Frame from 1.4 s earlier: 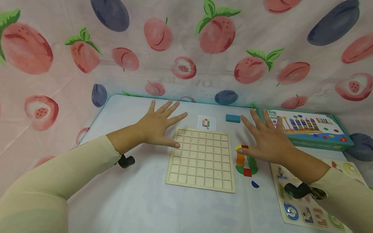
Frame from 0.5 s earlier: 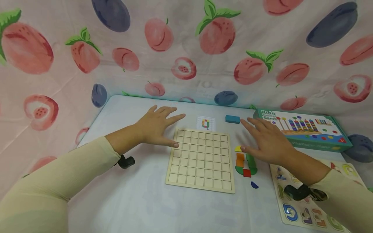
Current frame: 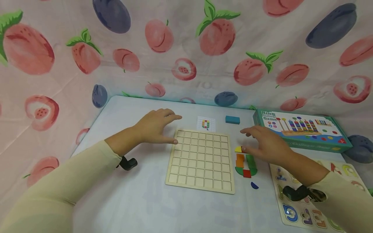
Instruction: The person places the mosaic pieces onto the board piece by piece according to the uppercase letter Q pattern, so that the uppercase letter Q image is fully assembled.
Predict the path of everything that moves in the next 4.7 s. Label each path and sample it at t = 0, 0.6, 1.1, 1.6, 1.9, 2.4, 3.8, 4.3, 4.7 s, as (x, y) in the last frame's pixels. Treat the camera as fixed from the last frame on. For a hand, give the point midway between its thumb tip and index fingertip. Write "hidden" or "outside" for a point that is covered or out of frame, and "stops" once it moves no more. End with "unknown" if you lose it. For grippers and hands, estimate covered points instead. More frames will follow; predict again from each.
yellow quarter-circle tile: (238, 150) (238, 150) (238, 150) (237, 149) (237, 150) (235, 148) (194, 141) stops
right hand: (242, 141) (240, 145) (237, 148) (238, 149) (238, 149) (235, 145) (195, 137) stops

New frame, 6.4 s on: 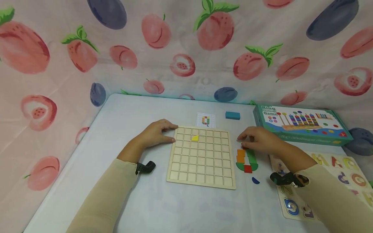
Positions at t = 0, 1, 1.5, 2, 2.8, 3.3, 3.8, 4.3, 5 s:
red square tile: (244, 146) (244, 145) (243, 143) (232, 137) (207, 135) (201, 138) stops
right hand: (239, 142) (243, 143) (242, 139) (230, 133) (207, 132) (200, 134) (201, 135) (206, 133) (229, 137)

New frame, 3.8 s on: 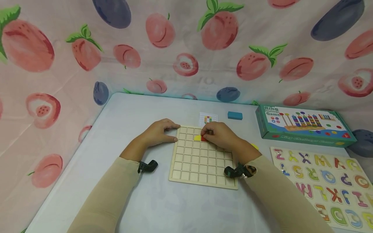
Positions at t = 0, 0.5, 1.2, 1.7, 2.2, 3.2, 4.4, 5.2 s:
yellow quarter-circle tile: (256, 147) (256, 147) (256, 147) (256, 147) (254, 147) (250, 143) (212, 138) (211, 138)
right hand: (203, 135) (208, 132) (232, 137) (251, 143) (252, 146) (249, 141) (211, 135) (211, 136)

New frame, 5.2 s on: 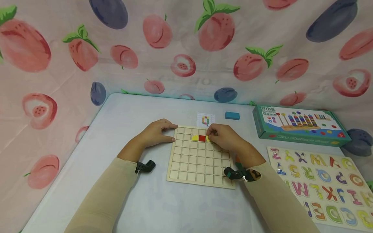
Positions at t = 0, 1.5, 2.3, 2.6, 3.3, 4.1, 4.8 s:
light green square tile: (250, 153) (250, 153) (250, 153) (250, 153) (251, 154) (246, 146) (224, 143)
right hand: (209, 136) (223, 139) (241, 146) (248, 152) (250, 153) (246, 142) (225, 140)

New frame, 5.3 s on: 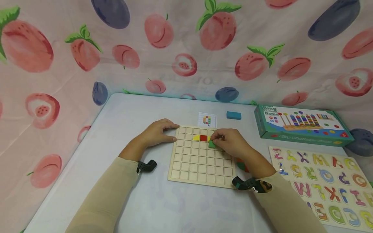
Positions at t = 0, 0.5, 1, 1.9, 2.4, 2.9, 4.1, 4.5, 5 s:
light green square tile: hidden hidden hidden hidden hidden (254, 161) (249, 154) (233, 151) (217, 153)
right hand: (213, 141) (211, 143) (212, 145) (227, 151) (245, 157) (253, 160) (249, 150) (233, 147) (216, 148)

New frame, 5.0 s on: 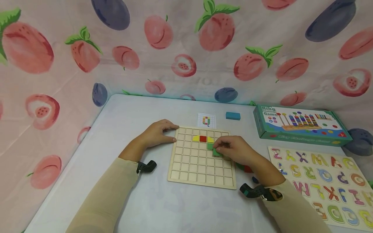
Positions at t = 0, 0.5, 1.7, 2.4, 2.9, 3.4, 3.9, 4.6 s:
orange square tile: (241, 153) (241, 153) (241, 153) (241, 153) (241, 152) (241, 151) (240, 148) (221, 141)
right hand: (216, 149) (210, 149) (219, 148) (239, 148) (241, 151) (241, 151) (241, 145) (222, 137)

